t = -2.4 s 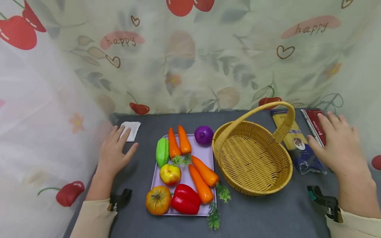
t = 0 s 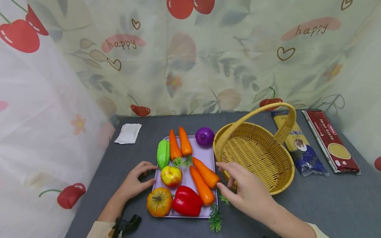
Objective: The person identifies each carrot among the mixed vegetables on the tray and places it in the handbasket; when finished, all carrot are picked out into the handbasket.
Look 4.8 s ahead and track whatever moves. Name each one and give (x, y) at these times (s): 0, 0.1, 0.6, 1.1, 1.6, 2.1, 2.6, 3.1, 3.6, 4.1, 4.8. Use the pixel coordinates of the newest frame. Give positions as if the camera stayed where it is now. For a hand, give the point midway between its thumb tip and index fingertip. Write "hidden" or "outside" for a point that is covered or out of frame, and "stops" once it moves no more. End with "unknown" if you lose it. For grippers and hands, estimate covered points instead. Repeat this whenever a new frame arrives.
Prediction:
orange carrot with green leaves: (206, 173) (206, 173) (203, 167) (204, 170) (207, 174) (205, 171) (205, 174) (207, 175) (205, 174) (215, 168) (268, 168)
right hand: (215, 174) (212, 177) (208, 181) (215, 182) (215, 179) (217, 192) (220, 181) (220, 180) (215, 176) (234, 164) (306, 155)

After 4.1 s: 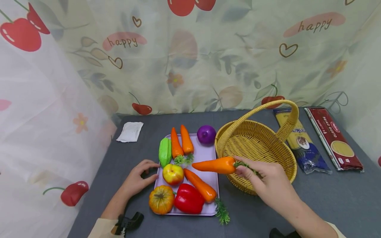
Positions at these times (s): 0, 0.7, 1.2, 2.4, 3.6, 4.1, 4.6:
orange carrot with green leaves: (217, 166) (270, 166) (287, 135) (257, 146) (254, 148) stops
right hand: (235, 162) (309, 153) (304, 137) (263, 149) (258, 145) (228, 172) (205, 184)

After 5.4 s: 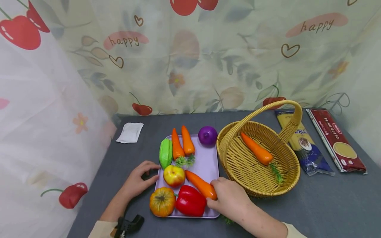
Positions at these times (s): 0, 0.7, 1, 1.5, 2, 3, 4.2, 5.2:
orange carrot with green leaves: (202, 186) (209, 177) (230, 169) (284, 149) (315, 139) (270, 137) (262, 150) (259, 156)
right hand: (210, 194) (218, 185) (239, 177) (292, 160) (322, 148) (273, 143) (272, 145) (262, 144)

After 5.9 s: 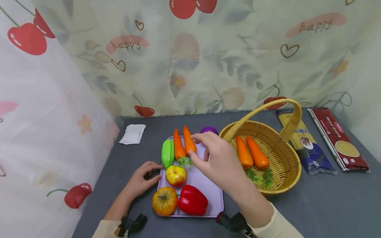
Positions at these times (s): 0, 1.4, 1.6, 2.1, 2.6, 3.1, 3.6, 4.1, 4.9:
orange carrot with green leaves: (189, 141) (191, 141) (189, 143) (184, 139) (168, 134) (220, 124) (287, 114) (315, 125) (270, 138)
right hand: (191, 145) (194, 154) (198, 152) (192, 139) (196, 137) (256, 128) (320, 123) (342, 133) (287, 139)

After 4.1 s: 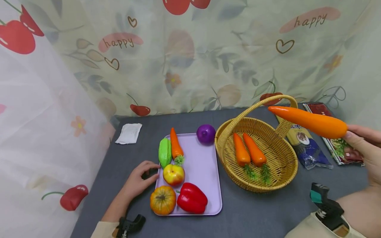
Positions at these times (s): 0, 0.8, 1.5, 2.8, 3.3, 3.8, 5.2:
orange carrot with green leaves: (311, 121) (267, 134) (254, 141) stops
orange carrot with green leaves: (176, 143) (176, 143) (176, 143) (176, 143) (176, 143) (174, 142) (172, 137)
right hand: (337, 128) (284, 135) (278, 134) (191, 140) (177, 152) (175, 154) (184, 153)

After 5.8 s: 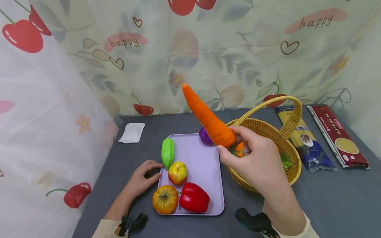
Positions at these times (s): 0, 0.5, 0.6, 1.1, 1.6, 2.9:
orange carrot with green leaves: (210, 120) (263, 109) (274, 109) (321, 113) (313, 131) (238, 148)
right hand: (221, 138) (275, 127) (285, 127) (328, 129) (321, 140) (245, 155)

